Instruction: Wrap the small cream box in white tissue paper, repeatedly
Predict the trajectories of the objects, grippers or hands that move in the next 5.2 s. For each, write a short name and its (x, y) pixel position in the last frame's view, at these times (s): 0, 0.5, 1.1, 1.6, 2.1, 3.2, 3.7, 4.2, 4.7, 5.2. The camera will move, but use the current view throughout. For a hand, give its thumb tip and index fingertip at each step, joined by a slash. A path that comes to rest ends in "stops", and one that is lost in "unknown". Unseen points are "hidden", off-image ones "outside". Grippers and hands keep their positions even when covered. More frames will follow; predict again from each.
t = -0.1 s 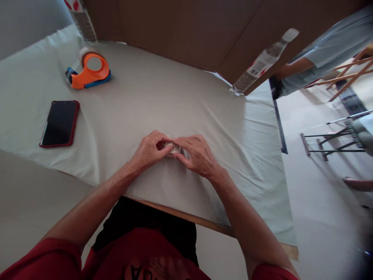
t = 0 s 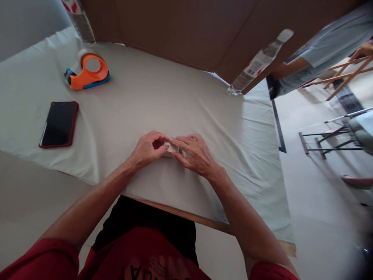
white tissue paper: (171, 149) (169, 148) (171, 147) (172, 147) (174, 145) (176, 145) (177, 140) (176, 140) (174, 145) (177, 136)
left hand: (167, 146)/(169, 141) (159, 139)/(161, 135) (166, 146)/(169, 126) (168, 144)/(170, 127) (167, 144)/(167, 127) (169, 148)/(171, 128) (174, 153)/(169, 124) (170, 143)/(173, 136) (165, 141)/(171, 129) (163, 134)/(160, 124)
right hand: (172, 152)/(167, 145) (190, 144)/(187, 141) (169, 158)/(173, 133) (171, 152)/(171, 139) (179, 149)/(185, 131) (181, 133)/(181, 136) (185, 117)/(185, 123) (187, 101)/(186, 109) (169, 132)/(173, 131) (190, 122)/(188, 127)

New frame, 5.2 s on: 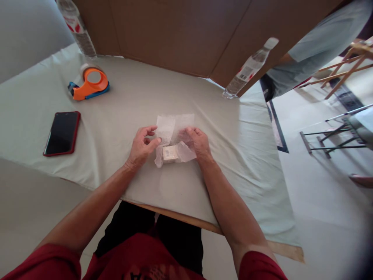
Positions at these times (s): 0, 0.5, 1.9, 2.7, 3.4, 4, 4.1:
small cream box: (170, 154) (170, 154) (170, 154) (214, 165) (222, 159) stops
white tissue paper: (175, 140) (175, 140) (169, 149) (170, 148) (170, 151) stops
left hand: (160, 139)/(158, 129) (156, 145)/(155, 145) (150, 137)/(145, 126) (149, 139)/(147, 123) (162, 171)/(167, 153) (171, 160)/(172, 141) (171, 161)/(172, 141)
right hand: (186, 126)/(185, 131) (185, 125)/(187, 131) (177, 156)/(174, 147) (203, 165)/(202, 153) (178, 175)/(175, 170) (175, 147)/(175, 135) (175, 147)/(175, 135)

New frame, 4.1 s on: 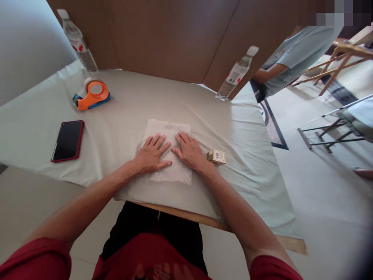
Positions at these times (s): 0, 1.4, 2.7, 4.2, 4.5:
small cream box: (218, 156) (167, 150) (167, 150) (156, 157) (154, 158)
white tissue paper: (168, 151) (168, 151) (169, 141) (165, 145) (163, 144)
left hand: (170, 161)/(170, 143) (158, 181)/(160, 174) (166, 149)/(162, 142) (148, 152)/(147, 149) (146, 151)/(140, 147)
right hand: (173, 148)/(173, 137) (169, 157)/(169, 146) (177, 152)/(177, 151) (164, 165)/(160, 161) (161, 164)/(159, 160)

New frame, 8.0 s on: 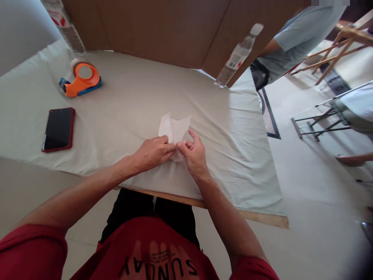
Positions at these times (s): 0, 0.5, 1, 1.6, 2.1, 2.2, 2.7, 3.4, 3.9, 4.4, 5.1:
small cream box: hidden (170, 150) (170, 147) hidden hidden hidden (165, 146) (165, 154) (165, 155) (165, 137) (164, 137)
white tissue paper: (175, 135) (171, 134) (172, 136) (170, 138) (171, 137) (170, 137) (169, 141) (166, 154) (165, 155) (165, 135) (164, 135)
left hand: (171, 152)/(170, 154) (167, 154)/(173, 139) (167, 150)/(170, 140) (169, 149)/(173, 143) (169, 149)/(174, 146) (169, 150)/(174, 146) (166, 148)/(163, 138) (167, 150)/(162, 146) (159, 155)/(165, 146) (166, 133)/(163, 122) (166, 136)/(160, 118)
right hand: (177, 142)/(187, 129) (173, 152)/(175, 133) (182, 140)/(178, 128) (172, 134)/(167, 131) (170, 126)/(175, 121) (169, 127)/(172, 125) (170, 135)/(170, 135) (170, 155)/(164, 155) (173, 159)/(163, 155) (167, 129)/(166, 129) (162, 139)/(164, 126)

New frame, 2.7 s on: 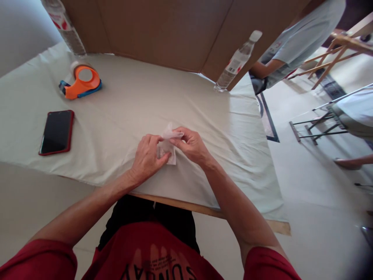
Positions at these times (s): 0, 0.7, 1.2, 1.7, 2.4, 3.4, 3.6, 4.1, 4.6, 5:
small cream box: (164, 149) (165, 158) (165, 159) (165, 141) (164, 141) (166, 145) stops
white tissue paper: (169, 145) (165, 158) (165, 158) (165, 138) (164, 139) (165, 143) (165, 143) (165, 145) stops
left hand: (166, 151)/(163, 141) (167, 153)/(162, 150) (158, 159)/(164, 149) (166, 137)/(163, 125) (166, 140)/(160, 121) (166, 140)/(163, 122) (167, 138)/(162, 122) (163, 141)/(162, 125) stops
right hand: (170, 139)/(170, 139) (169, 159)/(164, 159) (173, 162)/(163, 159) (167, 132)/(166, 132) (162, 142)/(164, 129) (169, 131)/(168, 136) (166, 139)/(166, 135) (168, 139)/(166, 132) (166, 134)/(166, 138) (166, 131)/(166, 137)

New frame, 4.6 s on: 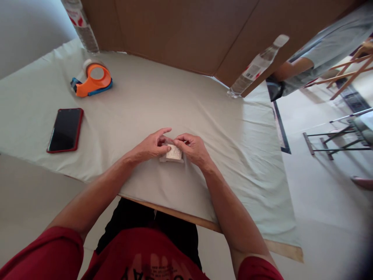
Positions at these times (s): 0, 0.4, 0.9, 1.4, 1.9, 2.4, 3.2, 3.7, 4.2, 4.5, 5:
small cream box: (174, 153) (174, 152) (172, 153) (173, 152) (173, 152) (173, 152) (173, 152) (173, 152) (175, 146) stops
left hand: (171, 149)/(171, 130) (171, 148)/(173, 131) (173, 147)/(171, 146) (171, 147)/(171, 145) (162, 134)/(164, 130) (160, 140)/(165, 132) (138, 183)/(137, 162) (157, 133)/(160, 128) (166, 146)/(170, 127) (170, 153)/(174, 129) (168, 151)/(174, 127)
right hand: (174, 141)/(174, 144) (175, 138)/(174, 144) (174, 148)/(169, 150) (177, 154)/(175, 145) (184, 151)/(183, 138) (172, 165)/(173, 134) (283, 208)/(295, 206) (196, 171)/(201, 142) (170, 154)/(176, 129) (181, 146)/(177, 142) (177, 137)/(177, 141)

